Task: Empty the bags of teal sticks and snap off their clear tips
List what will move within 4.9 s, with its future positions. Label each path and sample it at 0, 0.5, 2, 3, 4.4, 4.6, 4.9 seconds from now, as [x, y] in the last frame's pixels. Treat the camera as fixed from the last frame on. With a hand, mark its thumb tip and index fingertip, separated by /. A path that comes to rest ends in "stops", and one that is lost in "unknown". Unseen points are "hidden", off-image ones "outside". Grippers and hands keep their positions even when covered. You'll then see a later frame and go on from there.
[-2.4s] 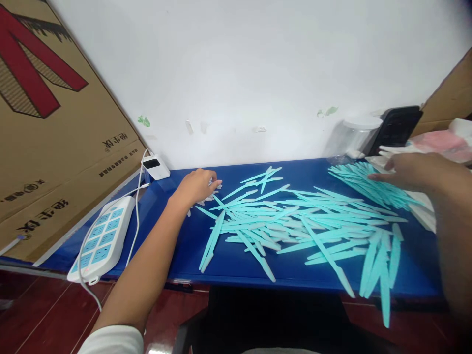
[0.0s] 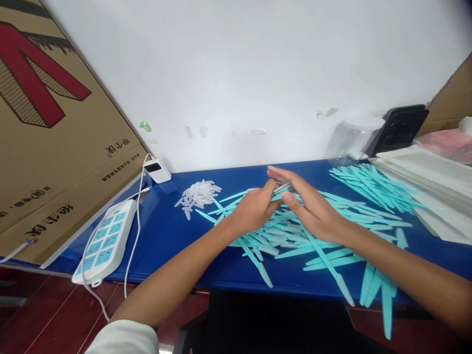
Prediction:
bunch of teal sticks: [276, 193] [264, 192] [279, 182] [290, 191] hidden hidden hidden
left hand: [284, 199]/[280, 195] [273, 171]/[280, 192] [265, 168]/[250, 190] [238, 164]/[238, 174] [217, 179]/[213, 180] [246, 190]/[238, 188] [250, 209]/[237, 193]
right hand: [283, 197]/[271, 168] [271, 207]/[261, 201] [284, 187]/[297, 200] [298, 195]/[318, 202] unknown

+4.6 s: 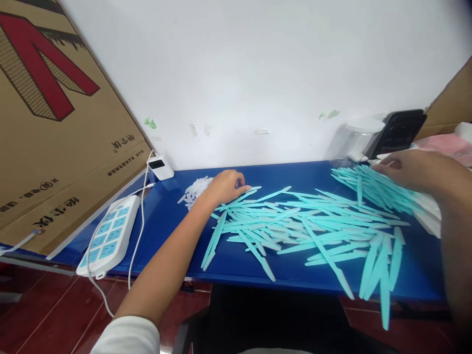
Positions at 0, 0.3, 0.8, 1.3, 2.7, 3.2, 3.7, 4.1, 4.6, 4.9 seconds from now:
bunch of teal sticks: hidden [243, 195] [246, 199] [249, 186] [254, 195] [258, 184] [277, 179] [292, 185] [297, 180] [300, 183]
left hand: [249, 187]/[242, 186] [253, 207]/[240, 191] [256, 198]/[246, 202] [259, 188]/[250, 187] [263, 204]/[250, 205] [260, 188]/[251, 191] [278, 178]/[272, 193] [296, 186]/[291, 214] [300, 185]/[276, 202] [297, 188]/[282, 208]
right hand: [366, 166]/[374, 166] [338, 173]/[342, 173] [333, 172]/[335, 172] [327, 174]/[328, 175] [322, 177]/[324, 181] [315, 177]/[319, 182] [291, 189]/[282, 199] [287, 183]/[275, 190] [288, 177]/[284, 191] [294, 172]/[285, 184]

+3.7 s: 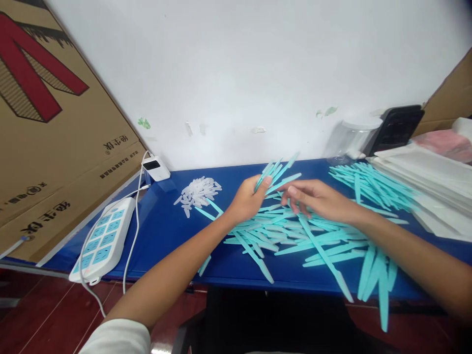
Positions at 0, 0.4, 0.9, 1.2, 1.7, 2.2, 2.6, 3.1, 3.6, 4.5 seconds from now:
bunch of teal sticks: [273, 179] [288, 185] [293, 180] [296, 182] [309, 171] [290, 177] [288, 186] [287, 188] [292, 182] [300, 178]
left hand: [274, 178]/[268, 193] [292, 186]/[288, 214] [296, 185]/[272, 203] [293, 188]/[279, 209] [281, 177]/[285, 194] [288, 180]/[281, 188] [284, 181]/[263, 199] [273, 179]/[252, 198] [275, 176]/[249, 194] [226, 162]/[222, 167]
right hand: [287, 189]/[278, 199] [283, 183]/[271, 190] [284, 177]/[280, 191] [290, 171]/[282, 184] [303, 164]/[293, 176] [286, 183]/[275, 185] [279, 194]/[290, 201] [282, 197]/[294, 205] [285, 192]/[301, 203] [296, 184]/[315, 195]

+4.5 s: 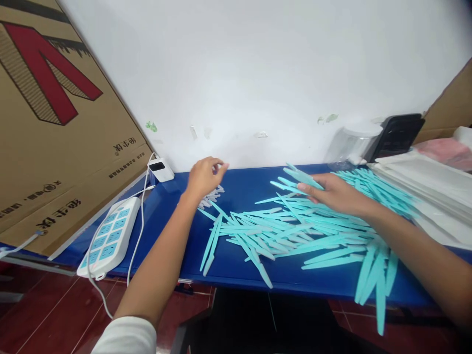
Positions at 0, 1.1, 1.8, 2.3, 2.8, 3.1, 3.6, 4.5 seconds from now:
bunch of teal sticks: [301, 183] [285, 201] [293, 193] [299, 188] [295, 200] [294, 202] stops
left hand: [229, 165]/[225, 169] [277, 188]/[254, 198] [224, 168]/[208, 180] [241, 167]/[238, 168] [284, 193]/[283, 199] [283, 202]/[279, 206] [288, 204]/[291, 199] [285, 206]/[284, 208]
right hand: [297, 188]/[315, 200] [283, 209]/[282, 215] unknown

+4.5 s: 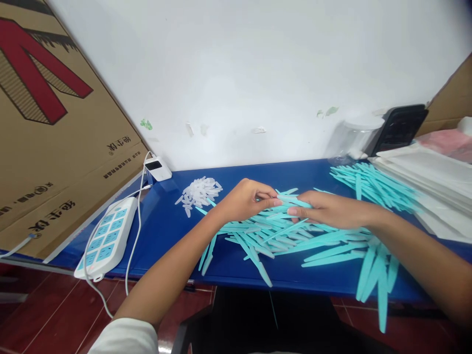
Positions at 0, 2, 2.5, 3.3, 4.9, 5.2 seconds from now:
bunch of teal sticks: [292, 201] [362, 162] hidden hidden hidden hidden
single teal stick: [274, 309] [274, 309] [274, 309] [274, 309] hidden [272, 176]
left hand: [284, 204]/[282, 206] [215, 182]/[210, 184] [211, 185]/[206, 185] [214, 185]/[209, 183] [246, 175]/[249, 192] [250, 172]/[244, 183]
right hand: [290, 217]/[299, 223] [358, 161]/[378, 175] unknown

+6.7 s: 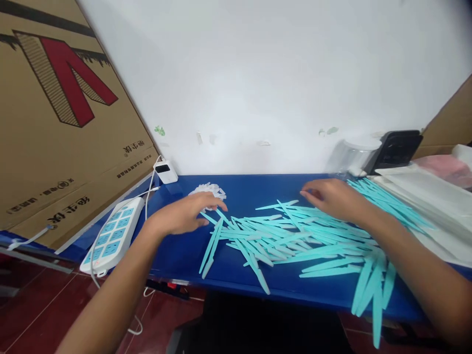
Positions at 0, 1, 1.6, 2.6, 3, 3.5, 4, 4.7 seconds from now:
large heap of teal sticks: [299, 236] [304, 237] [306, 237] [286, 213] stops
pair of teal sticks: hidden hidden [217, 220] [217, 220] [221, 205] [234, 210] [235, 203] [263, 182]
left hand: [208, 222]/[224, 212] [240, 240]/[245, 226] [272, 291]/[271, 216] [289, 247]/[282, 197] [244, 202]/[234, 194] [239, 213]/[230, 215] [233, 205]/[226, 208] [245, 182]/[241, 191]
right hand: [300, 193]/[301, 195] [301, 193]/[302, 196] [326, 216]/[314, 197] [293, 213]/[295, 194] [291, 176]/[288, 178] [289, 188]/[286, 190] [286, 190]/[284, 193] [285, 180]/[278, 181]

